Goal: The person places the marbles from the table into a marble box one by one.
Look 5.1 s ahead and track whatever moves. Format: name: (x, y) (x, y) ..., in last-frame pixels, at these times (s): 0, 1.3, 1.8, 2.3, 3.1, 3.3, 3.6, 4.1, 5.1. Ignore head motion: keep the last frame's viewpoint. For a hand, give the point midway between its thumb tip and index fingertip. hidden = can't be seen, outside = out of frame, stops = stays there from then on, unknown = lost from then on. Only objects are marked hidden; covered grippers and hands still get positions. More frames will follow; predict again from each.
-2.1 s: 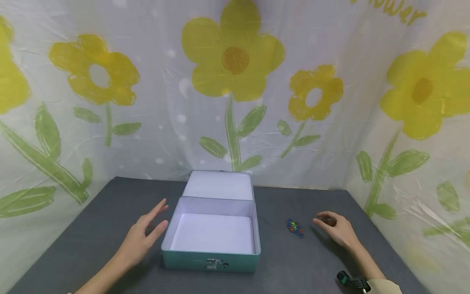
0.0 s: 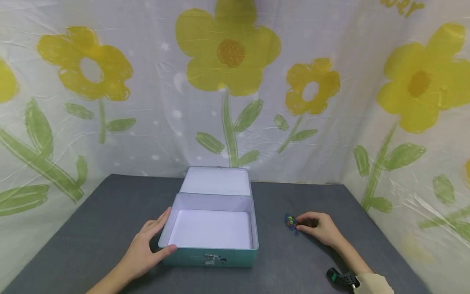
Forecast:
blue marble: (296, 223) (294, 214) (296, 196) (275, 191) (254, 192) (244, 192) (231, 190) (213, 196) (210, 210)
right hand: (292, 224) (291, 214) (292, 197) (272, 192) (251, 193) (242, 192) (228, 191) (210, 196) (206, 209)

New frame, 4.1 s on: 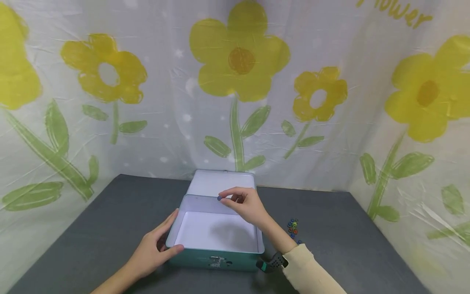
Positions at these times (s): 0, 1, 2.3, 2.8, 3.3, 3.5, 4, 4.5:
blue marble: (220, 198) (216, 212) (215, 223) stops
right hand: (217, 198) (212, 211) (226, 203) (244, 205) (267, 211) (275, 214) (285, 221) (291, 232)

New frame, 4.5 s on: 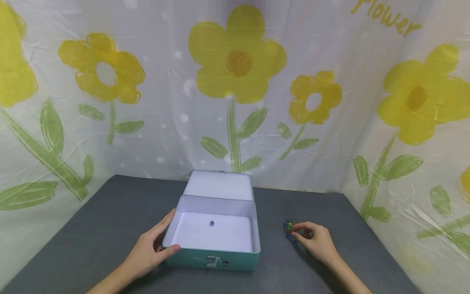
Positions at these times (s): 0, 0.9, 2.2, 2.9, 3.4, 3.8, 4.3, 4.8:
blue marble: (294, 241) (292, 242) (295, 230) (281, 218) (269, 209) (262, 204) (250, 198) (239, 194)
right hand: (287, 232) (288, 242) (292, 230) (277, 218) (267, 210) (260, 204) (247, 199) (236, 194)

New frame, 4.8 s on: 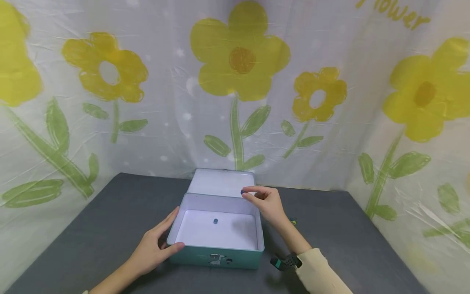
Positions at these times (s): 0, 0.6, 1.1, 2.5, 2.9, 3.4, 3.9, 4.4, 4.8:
blue marble: (242, 192) (227, 191) (217, 198) (214, 225) stops
right hand: (239, 192) (224, 191) (213, 198) (215, 200) (219, 199) (231, 198) (244, 201) (265, 204) (281, 210)

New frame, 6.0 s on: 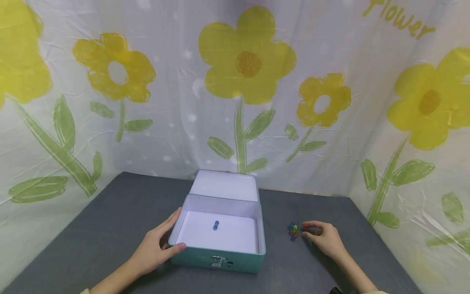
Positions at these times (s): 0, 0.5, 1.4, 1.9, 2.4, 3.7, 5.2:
yellow-green marble: (295, 227) (295, 227) (292, 227) (291, 225) (291, 223) (280, 211) (247, 196)
right hand: (297, 229) (292, 231) (288, 228) (287, 226) (288, 223) (276, 211) (244, 196)

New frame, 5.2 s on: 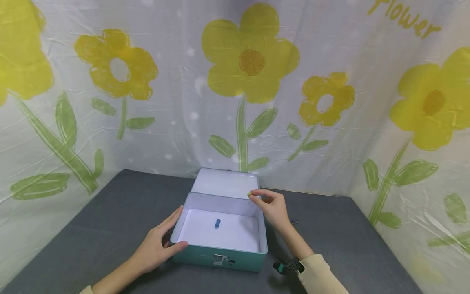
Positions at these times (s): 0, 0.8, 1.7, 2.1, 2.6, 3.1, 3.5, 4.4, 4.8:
yellow-green marble: (249, 194) (237, 190) (225, 197) (224, 200) (224, 202) (223, 205) (224, 205) hidden hidden
right hand: (246, 194) (234, 190) (221, 197) (221, 201) (220, 203) (219, 205) (220, 205) (232, 197) (247, 197)

